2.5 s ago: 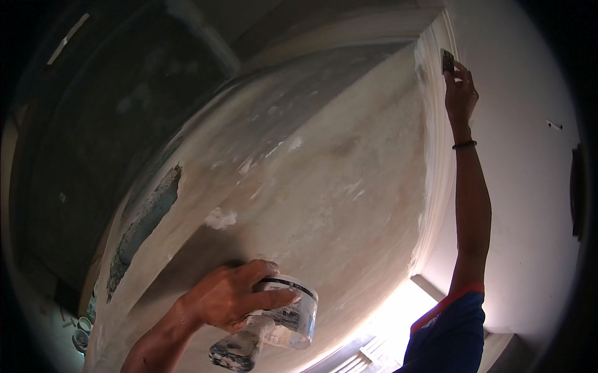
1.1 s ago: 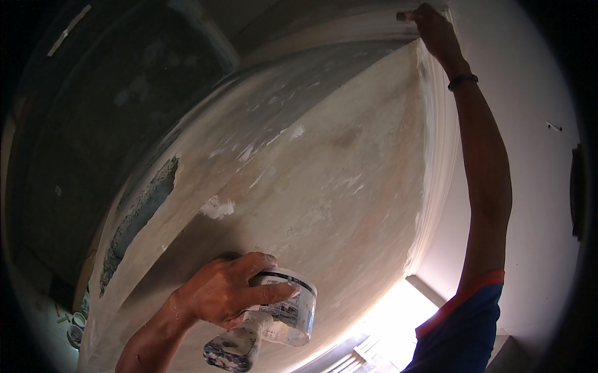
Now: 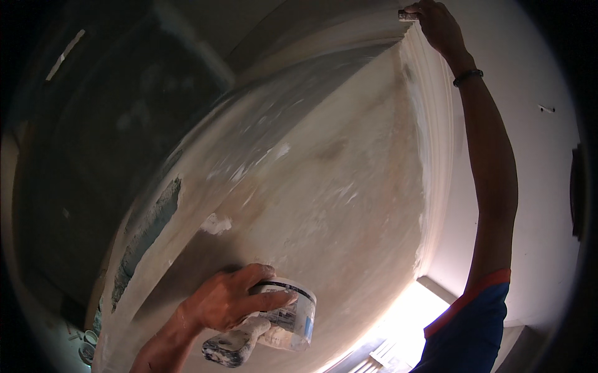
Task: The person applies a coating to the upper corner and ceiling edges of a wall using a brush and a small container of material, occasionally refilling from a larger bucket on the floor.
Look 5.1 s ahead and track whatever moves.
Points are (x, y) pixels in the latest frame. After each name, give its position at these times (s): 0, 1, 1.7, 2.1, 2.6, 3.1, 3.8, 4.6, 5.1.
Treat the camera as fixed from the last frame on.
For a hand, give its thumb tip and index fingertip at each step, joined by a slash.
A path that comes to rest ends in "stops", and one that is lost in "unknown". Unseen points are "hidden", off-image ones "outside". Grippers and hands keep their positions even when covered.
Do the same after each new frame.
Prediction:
plaster-covered putty knife: (239, 339) (247, 341) (252, 345) (250, 345) (253, 346) (254, 348) (254, 347) (250, 344) (247, 344)
small dark scraper: (407, 15) (431, 12) (412, 7) (410, 13) outside outside (414, 6) outside outside
left hand: (270, 314)/(294, 295) (264, 312)/(300, 295) (258, 323)/(297, 297) (263, 326)/(296, 297) (261, 329)/(296, 297) (259, 328)/(296, 298) (265, 329)/(297, 298) (261, 320)/(300, 297) (264, 320)/(297, 297)
right hand: (417, 13)/(411, 12) (439, 19)/(438, 6) (425, 9)/(410, 2) (421, 8)/(410, 4) (449, 1)/outside outside (427, 6)/(415, 0) outside (441, 0)/outside

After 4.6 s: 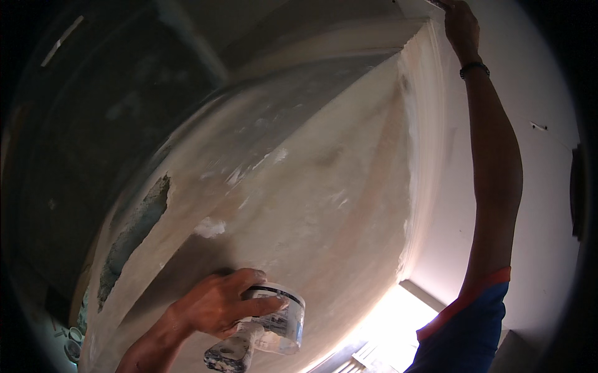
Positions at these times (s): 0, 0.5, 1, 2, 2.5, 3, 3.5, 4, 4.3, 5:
small dark scraper: (436, 4) (424, 13) (426, 9) (423, 18) (421, 19) (441, 12) (440, 27) (431, 25) (434, 35) (424, 17)
right hand: (449, 3)/outside (443, 17)/(433, 9) (440, 7)/(430, 6) (441, 25)/(426, 17) (434, 21)/(425, 14) (454, 16)/(442, 7) (445, 33)/(444, 20) (434, 33)/(440, 25) (435, 41)/(440, 31) (437, 15)/(430, 14)

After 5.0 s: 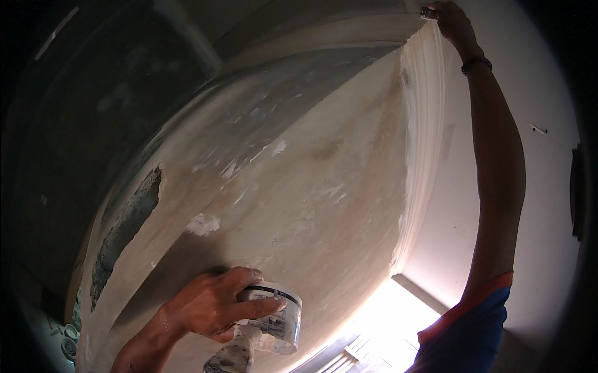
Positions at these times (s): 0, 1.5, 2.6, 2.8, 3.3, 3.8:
plaster-covered putty knife: (237, 351) (232, 351) (221, 342) (224, 345) (230, 349) (232, 348)
small dark scraper: (428, 13) (449, 12) (447, 39) (430, 11) (418, 19) (424, 8)
left hand: (242, 328)/(279, 302) (241, 331)/(278, 302) (246, 312)/(275, 300) (247, 314)/(280, 300) (245, 329)/(276, 300) (241, 328)/(277, 299)
right hand: (440, 11)/(434, 10) (466, 15)/(458, 8) (457, 50)/(452, 35) (444, 12)/(432, 6) (431, 20)/(419, 14) (438, 15)/(424, 8)

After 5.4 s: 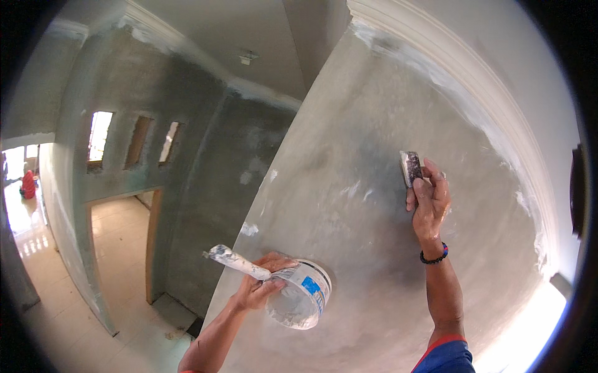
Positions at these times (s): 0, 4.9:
small white plastic tub: (299, 294) outside
plaster-covered putty knife: (249, 267) outside
left hand: (284, 286)/(293, 266) outside
right hand: (417, 183)/(421, 163) (256, 313)/(248, 303)

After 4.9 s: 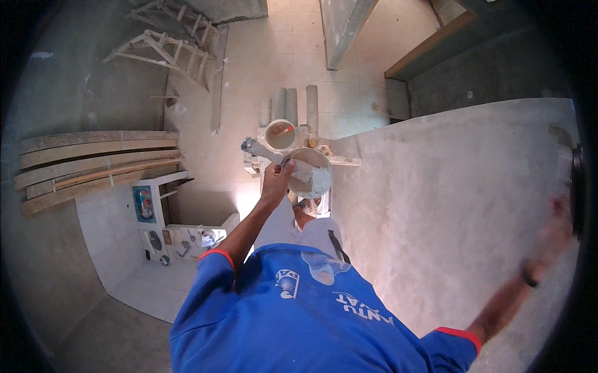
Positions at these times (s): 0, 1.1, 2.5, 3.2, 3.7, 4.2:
small white plastic tub: (307, 173) (316, 189) (295, 175) (290, 174) (296, 177) (293, 179)
plaster-covered putty knife: (273, 157) (287, 159) (274, 181) stops
yellow paintbrush with red tip: (282, 133) (282, 133) (281, 128) (285, 131) (285, 131) (295, 132)
left hand: (293, 162)/(297, 162) (306, 175)/(311, 166) (284, 175)/(283, 168) (279, 173)/(276, 169) (285, 175)/(283, 172) (282, 175)/(280, 175)
right hand: (540, 186)/(542, 171) (350, 153)/(345, 152) (286, 132)/(287, 131) (293, 134)/(294, 133) (290, 134)/(291, 132) (301, 136)/(302, 133)

